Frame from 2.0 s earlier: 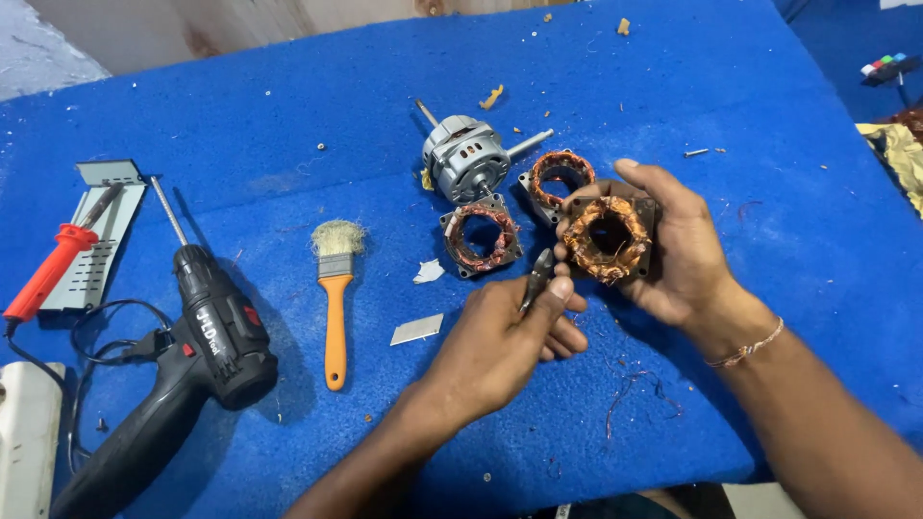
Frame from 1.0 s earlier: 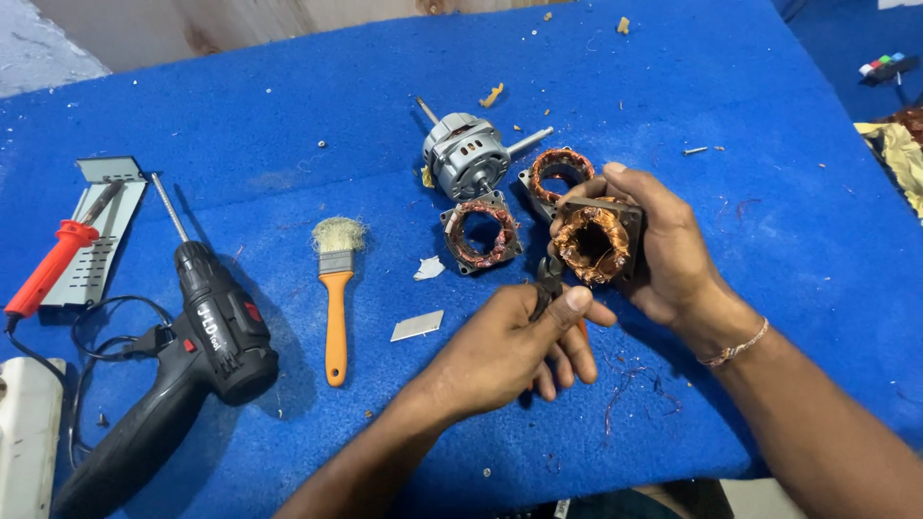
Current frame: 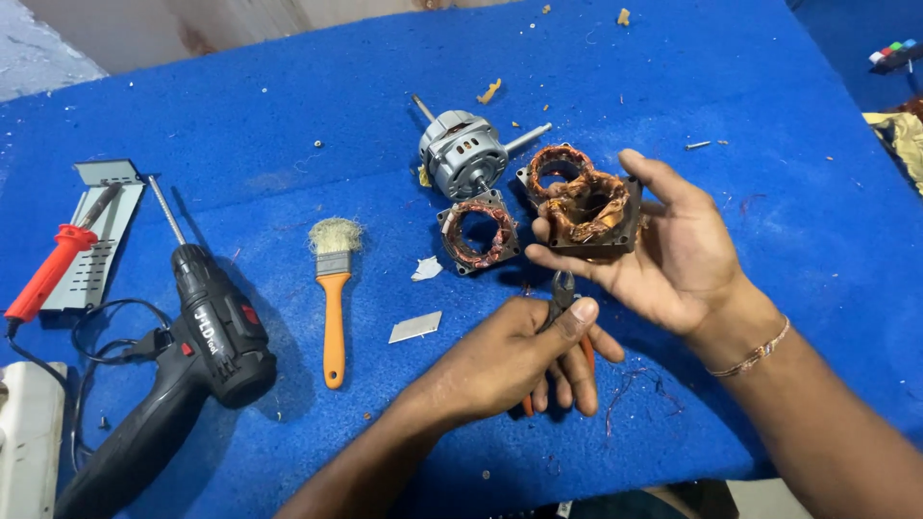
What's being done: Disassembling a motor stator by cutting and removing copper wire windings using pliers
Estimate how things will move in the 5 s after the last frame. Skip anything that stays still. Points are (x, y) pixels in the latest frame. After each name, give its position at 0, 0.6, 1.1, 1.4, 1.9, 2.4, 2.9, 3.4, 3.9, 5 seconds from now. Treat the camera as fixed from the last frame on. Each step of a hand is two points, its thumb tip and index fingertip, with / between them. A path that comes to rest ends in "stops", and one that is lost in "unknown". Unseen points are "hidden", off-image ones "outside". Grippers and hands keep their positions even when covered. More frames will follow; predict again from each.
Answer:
dark square stator with frayed copper windings: (593, 215) (609, 212) (614, 214) (592, 225) (586, 236) (599, 244) (609, 254) (601, 273) stops
orange-handled cutting pliers: (561, 311) (564, 317) (563, 317) (563, 317) (559, 309) (564, 312) (553, 305) (571, 322) (571, 330) (561, 311)
left hand: (596, 304)/(619, 363) (599, 309)/(619, 366) (597, 310)/(613, 365) (598, 314)/(610, 364) (572, 349)/(604, 346) (599, 334)/(621, 341) (590, 313)/(602, 354) (611, 322)/(637, 378) (604, 318)/(621, 381) (585, 309)/(576, 349)
right hand: (626, 155)/(556, 178) (637, 151)/(552, 198) (630, 154)/(552, 199) (612, 176)/(554, 204) (602, 191)/(564, 194) (604, 181)/(562, 197) (608, 180)/(560, 215) (601, 210)/(556, 244) (598, 238)/(560, 263) (588, 210)/(554, 251)

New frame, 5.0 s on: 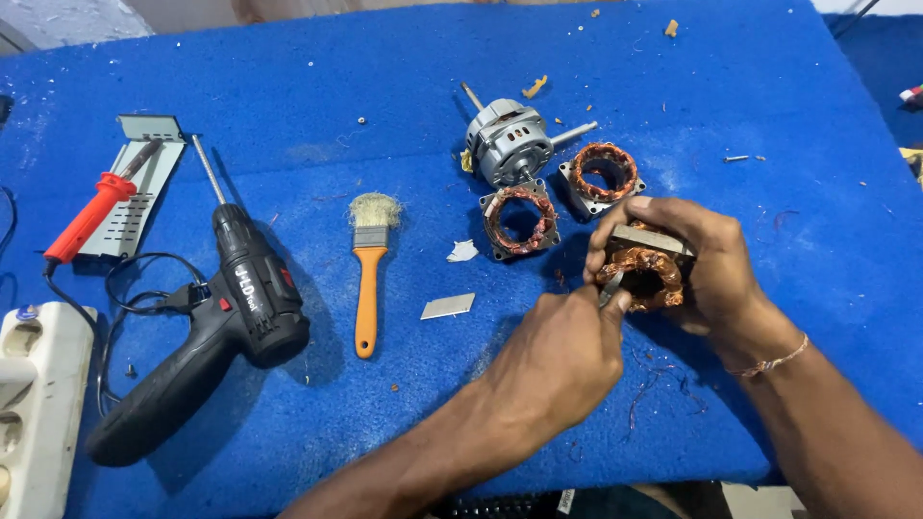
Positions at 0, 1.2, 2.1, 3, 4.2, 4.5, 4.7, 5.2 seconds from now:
dark square stator with frayed copper windings: (646, 265) (670, 244) (683, 229) (666, 207) (656, 219) (629, 195) (618, 186) (628, 200)
orange-handled cutting pliers: (600, 300) (595, 300) (593, 266) (615, 284) (618, 292) (594, 269) stops
left hand: (626, 299)/(610, 339) (622, 306)/(586, 273) (623, 268)/(633, 287) (640, 287)/(660, 314) (641, 291)/(660, 319) (615, 263)/(639, 293) (611, 257)/(636, 285) (613, 256)/(638, 291)
right hand: (638, 204)/(598, 242) (673, 157)/(626, 217) (692, 151)/(628, 201) (683, 147)/(616, 186) (666, 162)/(612, 197) (679, 174)/(659, 189) (660, 171)/(634, 163) (685, 158)/(611, 178)

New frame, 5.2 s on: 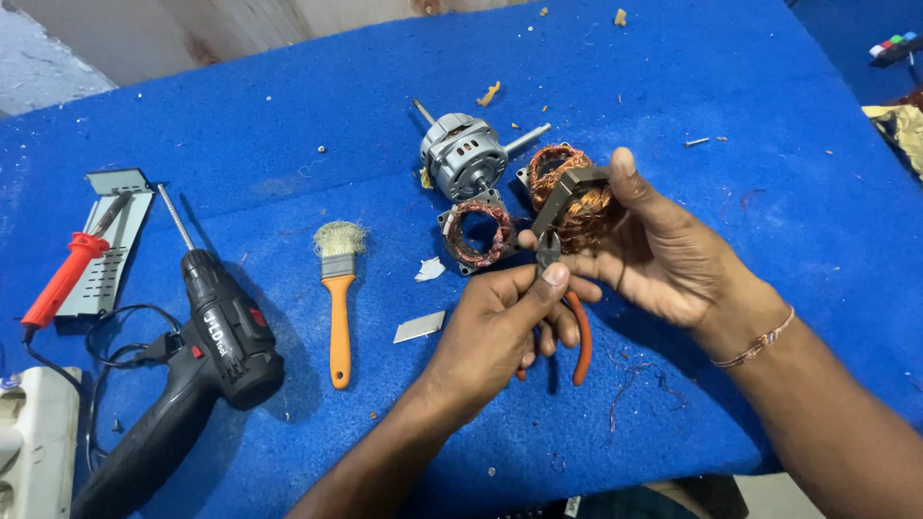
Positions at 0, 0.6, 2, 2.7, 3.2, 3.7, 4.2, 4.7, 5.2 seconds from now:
dark square stator with frayed copper windings: (575, 206) (577, 208) (556, 216) (544, 228) (579, 191) (583, 188) (564, 200) (554, 216) (551, 219)
orange-handled cutting pliers: (548, 278) (569, 295) (555, 293) (548, 300) (606, 342) (561, 292) (569, 290) (581, 297) (579, 299)
left hand: (563, 266)/(596, 296) (588, 295)/(617, 308) (564, 270)/(595, 305) (604, 290)/(571, 320) (642, 346)/(599, 358) (585, 292)/(616, 297) (587, 287)/(641, 301) (595, 299)/(650, 321) (587, 286)/(648, 313)
right hand: (621, 160)/(558, 184) (623, 153)/(545, 186) (592, 187)/(535, 190) (581, 197)/(521, 217) (629, 154)/(579, 156) (651, 142)/(553, 163) (629, 156)/(504, 203) (616, 167)/(495, 208) (607, 174)/(489, 221)

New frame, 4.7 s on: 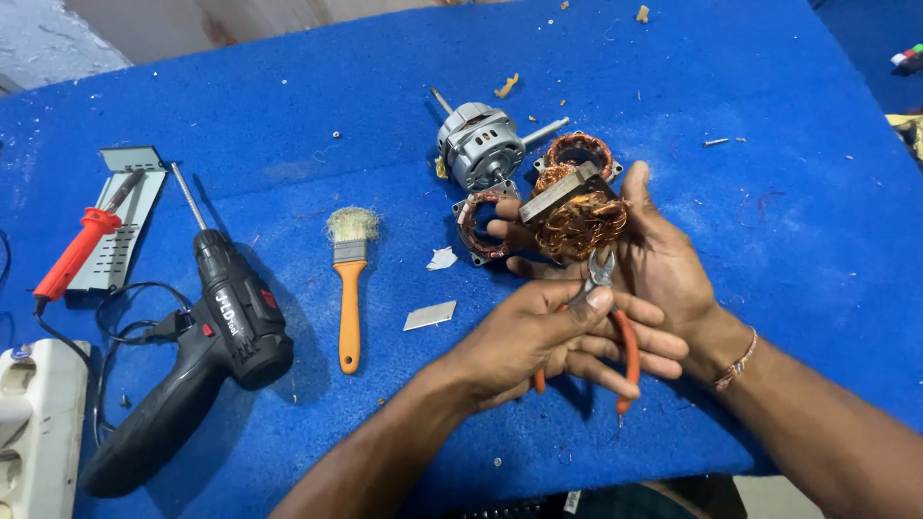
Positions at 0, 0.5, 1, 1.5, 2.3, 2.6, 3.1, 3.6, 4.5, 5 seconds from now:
dark square stator with frayed copper windings: (573, 211) (568, 213) (557, 218) (556, 229) (576, 213) (578, 227) (610, 235) (639, 222) (618, 263) (642, 242)
orange-handled cutting pliers: (596, 293) (594, 295) (580, 291) (571, 294) (575, 294) (569, 292) (574, 292) (601, 302) (609, 337) (595, 314)
left hand: (612, 295)/(664, 320) (603, 282)/(663, 312) (583, 264)/(647, 302) (614, 284)/(598, 334) (620, 299)/(580, 344) (611, 301)/(576, 348) (594, 296)/(560, 302) (630, 315)/(642, 335) (647, 364)/(610, 381) (612, 319)/(585, 330)
right hand: (638, 163)/(513, 201) (627, 170)/(505, 214) (619, 195)/(511, 234) (609, 190)/(506, 242) (631, 187)/(563, 185) (607, 198)/(551, 193) (623, 191)/(597, 178) (660, 177)/(621, 167) (608, 208)/(570, 229) (646, 181)/(621, 196)

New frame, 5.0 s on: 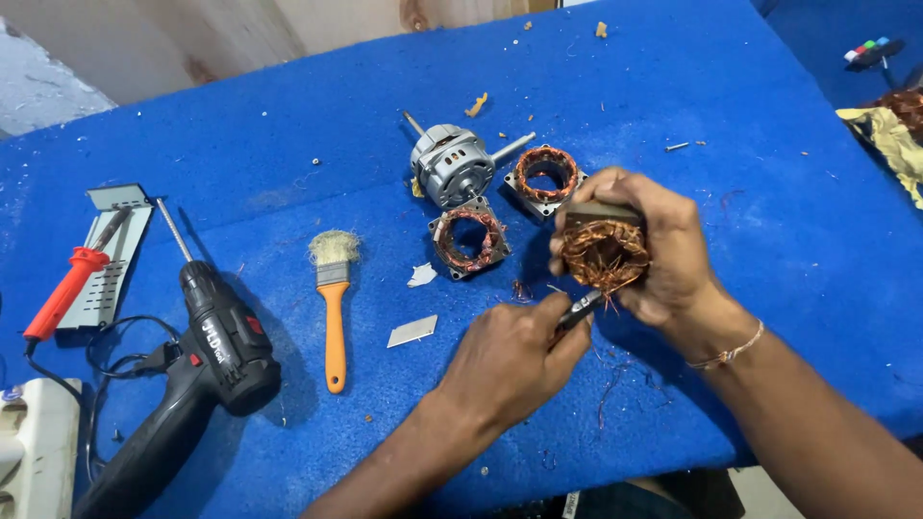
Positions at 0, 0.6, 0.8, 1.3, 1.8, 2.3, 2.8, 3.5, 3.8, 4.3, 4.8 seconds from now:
dark square stator with frayed copper windings: (606, 245) (604, 229) (623, 210) (599, 233) (598, 242) (594, 248) (618, 259) (617, 216) (615, 218) (608, 224) (610, 223)
orange-handled cutting pliers: (570, 317) (570, 305) (566, 308) (576, 311) (580, 313) (575, 323) (584, 339) (571, 299) (580, 303) stops
left hand: (585, 321)/(562, 333) (594, 308)/(601, 350) (585, 308)/(608, 344) (598, 313)/(620, 341) (606, 316)/(606, 351) (621, 349)/(586, 371) (628, 387)/(567, 380) (591, 306)/(616, 310) (593, 313)/(635, 326) (598, 315)/(641, 336) (603, 317)/(633, 346)
right hand: (604, 187)/(583, 203) (608, 180)/(576, 189) (629, 168)/(591, 186) (592, 192)/(558, 212) (594, 190)/(564, 202) (591, 194)/(561, 205) (624, 200)/(586, 213) (628, 168)/(595, 176) (616, 171)/(583, 182) (614, 174)/(572, 186) (612, 175)/(573, 186)

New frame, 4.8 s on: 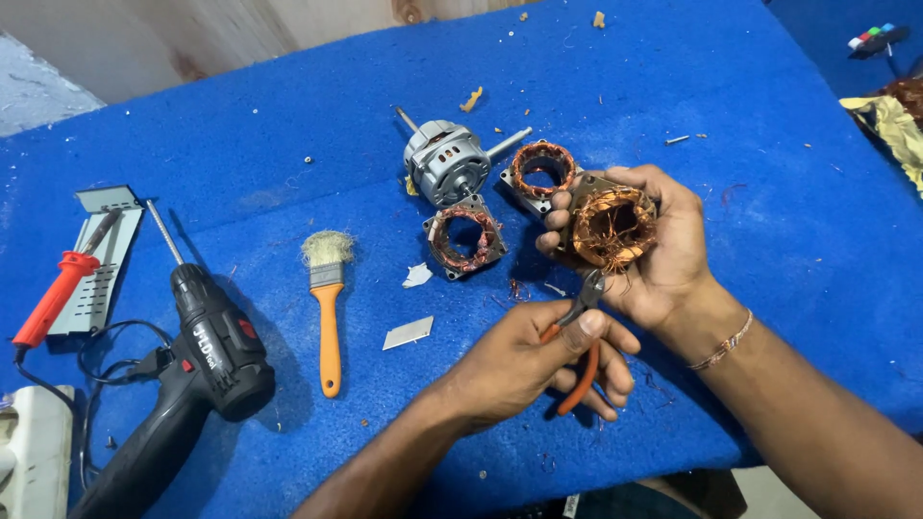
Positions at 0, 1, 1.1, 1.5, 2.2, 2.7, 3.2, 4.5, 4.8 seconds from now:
dark square stator with frayed copper windings: (610, 223) (606, 226) (616, 219) (609, 220) (604, 228) (608, 230) (593, 244) (603, 228) (588, 246)
orange-handled cutting pliers: (580, 311) (606, 368) (613, 367) (600, 318) (593, 317) (602, 323) (594, 315) (526, 282) (525, 284)
left hand: (603, 320)/(634, 349) (665, 386)/(639, 421) (667, 384)/(643, 422) (615, 326)/(621, 349) (617, 324)/(650, 337) (616, 331)/(661, 357) (610, 315)/(653, 351) (588, 284)/(559, 310) (576, 287)/(560, 300)
right hand: (612, 174)/(572, 185) (612, 176)/(578, 183) (621, 169)/(584, 178) (625, 168)/(586, 177) (618, 173)/(577, 183) (624, 174)/(580, 184) (604, 189)/(566, 202) (623, 174)/(591, 182) (601, 196)/(575, 201)

